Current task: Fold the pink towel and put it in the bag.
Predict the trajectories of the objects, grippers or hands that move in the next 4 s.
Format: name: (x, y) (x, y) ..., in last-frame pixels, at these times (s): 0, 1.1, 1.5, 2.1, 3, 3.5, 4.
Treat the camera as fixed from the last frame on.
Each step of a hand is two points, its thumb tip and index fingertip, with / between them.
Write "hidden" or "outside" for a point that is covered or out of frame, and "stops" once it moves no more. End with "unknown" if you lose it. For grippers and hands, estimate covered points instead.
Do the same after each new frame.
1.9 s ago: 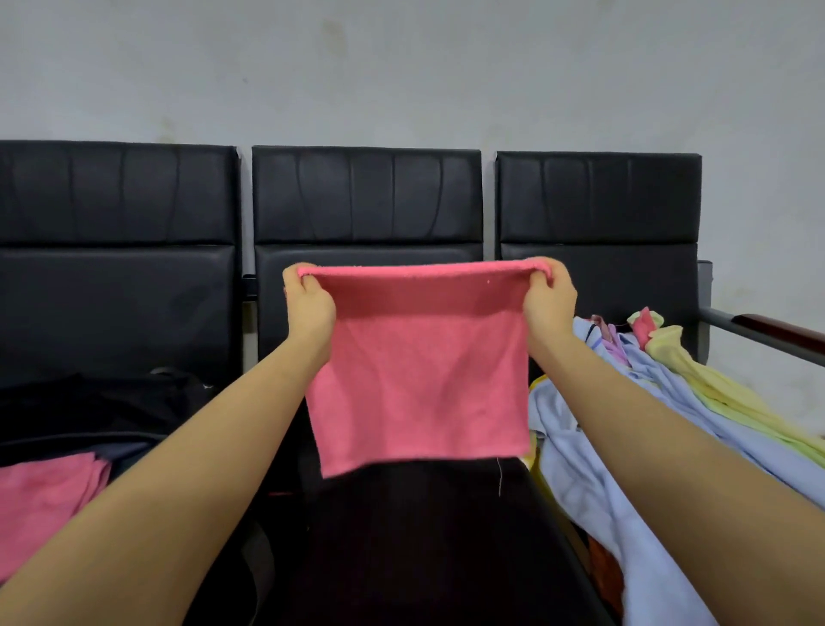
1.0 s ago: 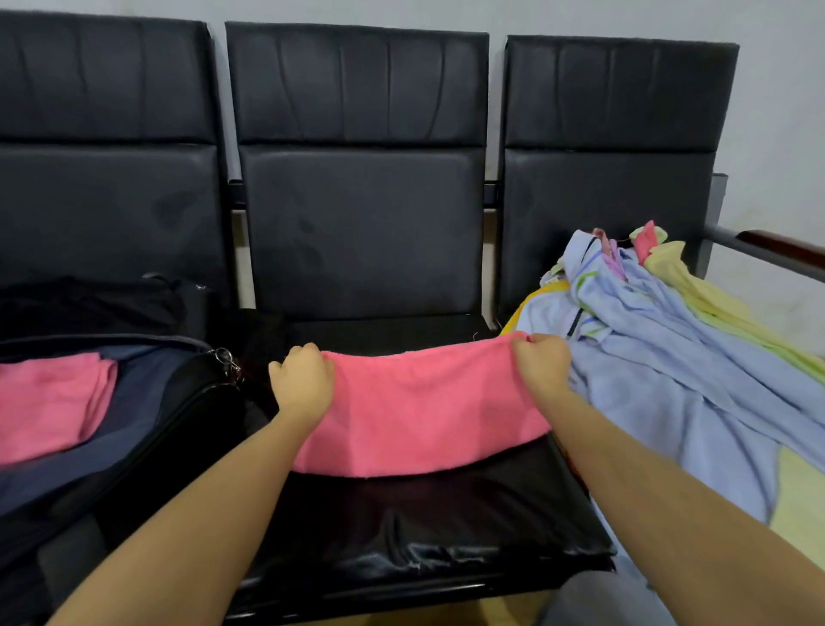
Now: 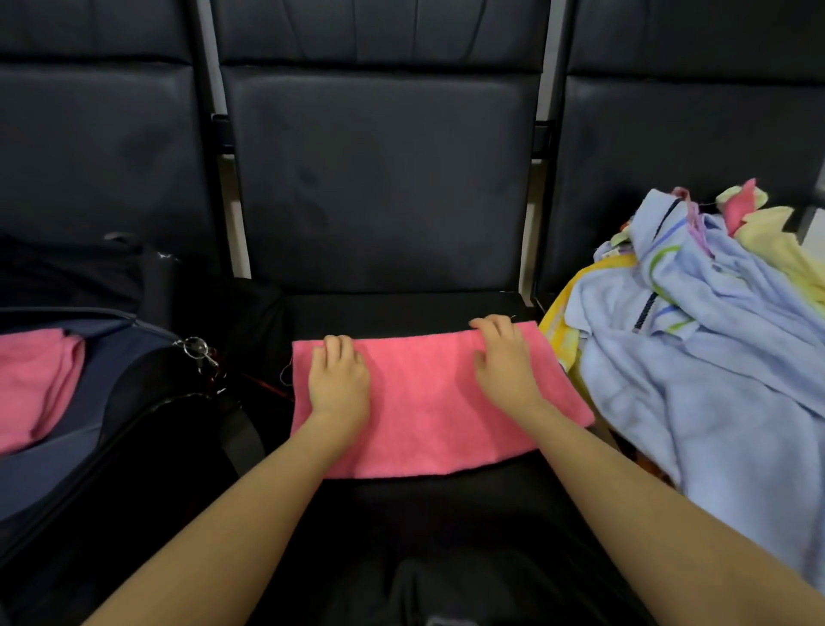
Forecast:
pink towel: (428, 403) (446, 442) (412, 451) (431, 436) (421, 429) (202, 337) (45, 354)
left hand: (351, 369)/(346, 345) (345, 436)/(353, 403) (330, 406)/(345, 346) (499, 443)/(490, 395) (365, 406)/(365, 361) (97, 305)/(107, 246) outside
right hand: (484, 353)/(474, 320) (458, 435)/(461, 392) (382, 446)/(388, 401) (520, 403)/(517, 425) (453, 380)/(473, 374) (241, 250)/(282, 235) (59, 286)/(94, 260)

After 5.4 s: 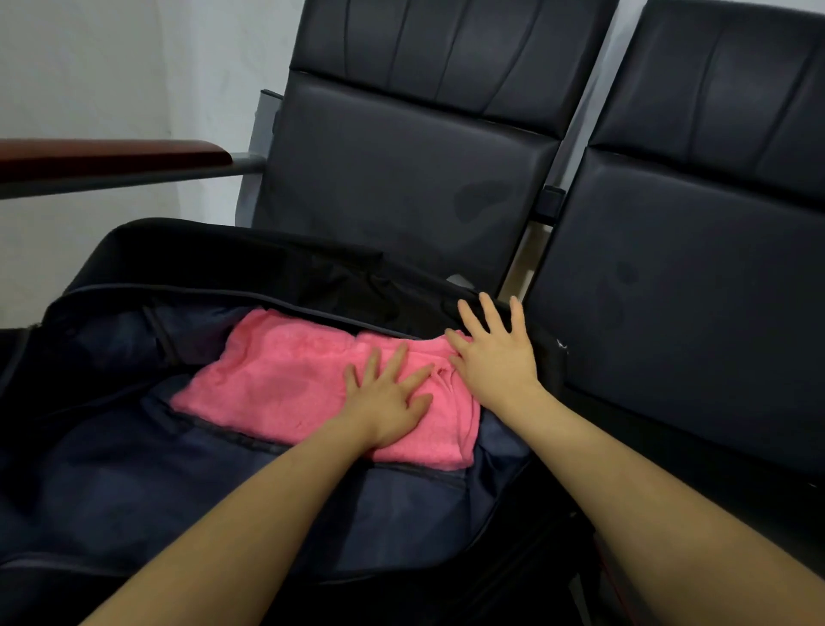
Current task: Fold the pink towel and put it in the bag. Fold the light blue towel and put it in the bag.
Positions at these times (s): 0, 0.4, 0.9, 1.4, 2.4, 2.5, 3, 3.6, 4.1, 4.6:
left hand: (429, 393)/(433, 361) (427, 384)/(432, 342) (579, 373)/(581, 356) outside outside outside outside outside outside/(797, 503) outside
right hand: (444, 352)/(445, 322) (461, 363)/(465, 343) (653, 381)/(634, 374) outside outside outside unknown

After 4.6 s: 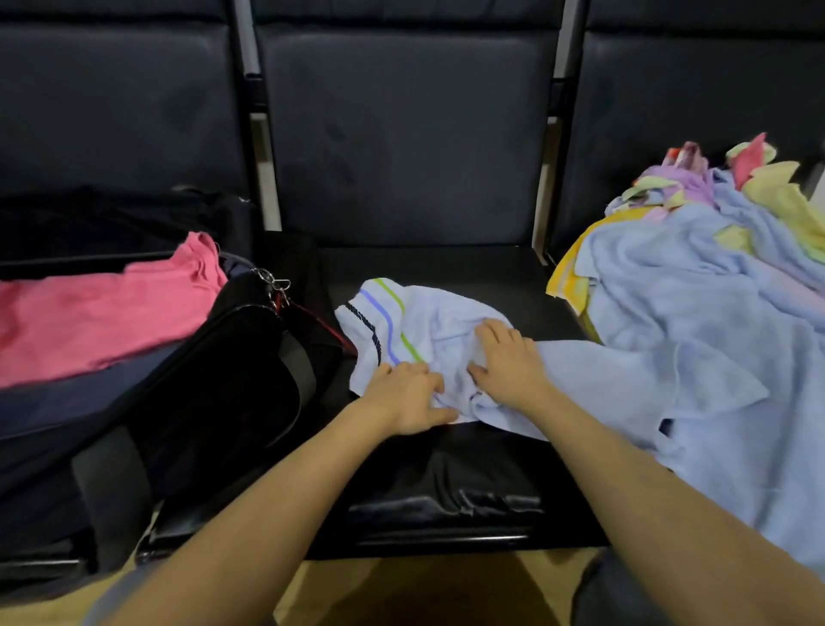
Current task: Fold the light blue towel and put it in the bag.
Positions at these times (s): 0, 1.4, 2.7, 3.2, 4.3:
light blue towel with stripes: (503, 374) (474, 373) (445, 215) (461, 266) (479, 180)
left hand: (455, 408)/(441, 388) (386, 315)/(389, 302) (271, 11)/outside outside outside
right hand: (471, 359)/(477, 329) (487, 322)/(483, 334) (633, 31)/(658, 18) (702, 27)/(707, 44) outside

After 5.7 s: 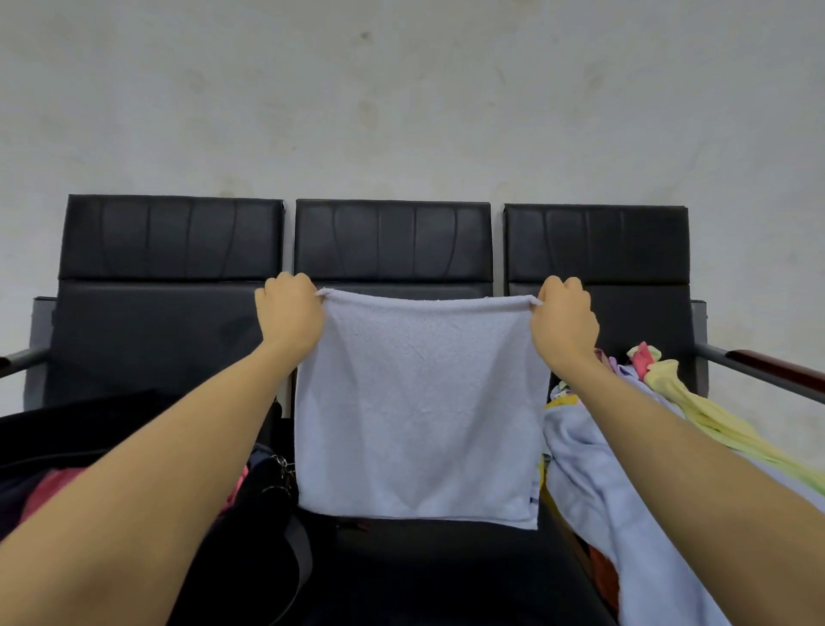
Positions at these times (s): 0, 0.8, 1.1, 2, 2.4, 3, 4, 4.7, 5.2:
light blue towel with stripes: (419, 410) (433, 428) (437, 358) (447, 527) (441, 519) (431, 518) (435, 548) (409, 550) (438, 548)
left hand: (305, 291)/(306, 306) (351, 335)/(362, 333) (343, 317)/(353, 308) (350, 479)/(352, 487) (352, 481)/(356, 466) (372, 499)/(368, 486) (351, 538)/(360, 512) (392, 497)/(399, 479) (435, 526)/(445, 513)
right hand: (547, 303)/(546, 298) (521, 349)/(508, 340) (534, 314)/(520, 305) (526, 461)/(526, 477) (521, 456)/(522, 454) (459, 480)/(459, 456) (449, 555)/(450, 515) (425, 535)/(428, 510) (473, 507)/(490, 525)

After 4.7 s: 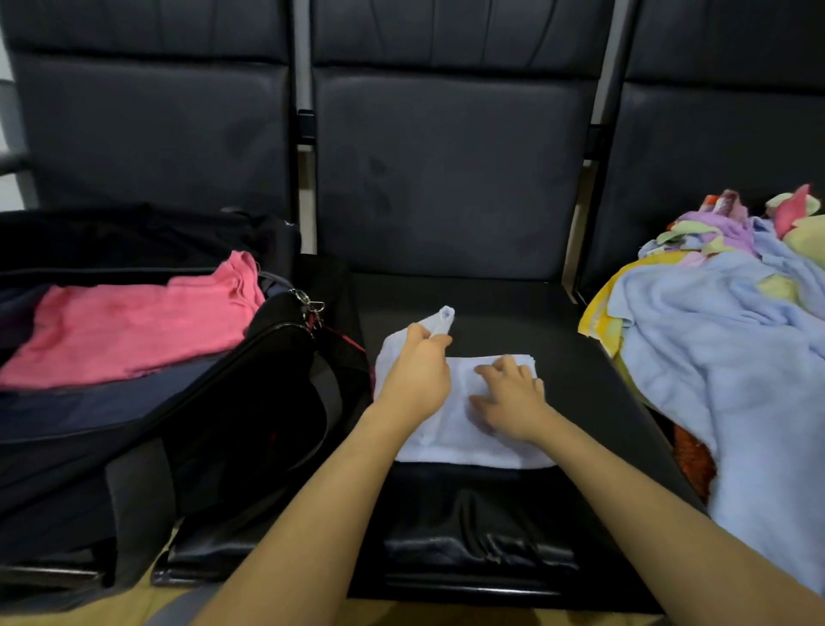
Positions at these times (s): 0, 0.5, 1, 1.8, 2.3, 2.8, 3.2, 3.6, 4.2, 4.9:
light blue towel with stripes: (458, 410) (479, 412) (477, 404) (286, 262) (153, 377) (155, 442) (157, 427) (89, 407) stops
plain light blue towel: (754, 387) (754, 387) (754, 387) (754, 387) (754, 387) (754, 387) (754, 387) (754, 387) (754, 387) (791, 462)
left hand: (437, 350)/(446, 331) (485, 385)/(496, 372) (439, 386)/(437, 355) (140, 235)/(148, 200) outside (23, 411)/(45, 392) outside/(7, 388) (94, 281)/(104, 262) (578, 282)/(586, 282) (703, 382)/(701, 345)
right hand: (471, 392)/(475, 367) (532, 370)/(547, 390) (511, 369)/(525, 373) (233, 176)/(259, 187) (55, 316)/(82, 299) (39, 417)/(56, 357) (65, 379)/(89, 365) (173, 294)/(171, 294) (656, 300)/(642, 302) (756, 375)/(757, 374)

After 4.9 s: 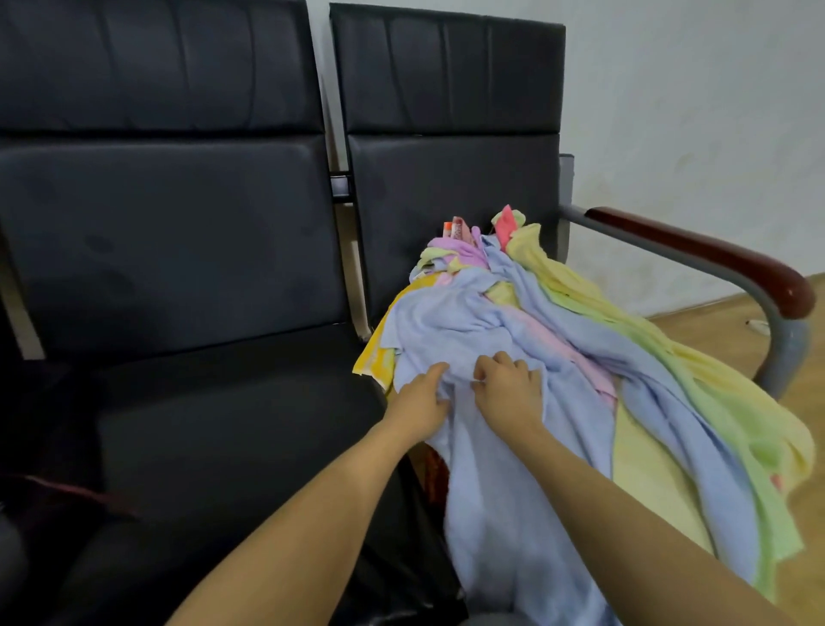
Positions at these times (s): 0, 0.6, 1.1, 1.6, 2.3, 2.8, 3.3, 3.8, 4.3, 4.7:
plain light blue towel: (516, 445) (499, 447) (377, 441) (271, 518) (334, 482) (328, 478) (289, 520) (268, 524) (231, 525) (202, 535)
left hand: (447, 396)/(445, 360) (406, 322)/(415, 329) (224, 303)/(238, 301) (152, 432)/(155, 398) (196, 491)/(211, 464) (242, 519)/(245, 504) (175, 440)/(186, 465) (130, 457)/(142, 426) (169, 432)/(178, 409) (132, 420)/(146, 413)
right hand: (482, 378)/(484, 375) (423, 324)/(431, 315) (302, 334)/(315, 348) (212, 432)/(228, 421) (251, 473)/(250, 444) (260, 406)/(264, 404) (231, 442)/(236, 461) (271, 459)/(313, 427) (216, 400)/(216, 406) (160, 439)/(166, 388)

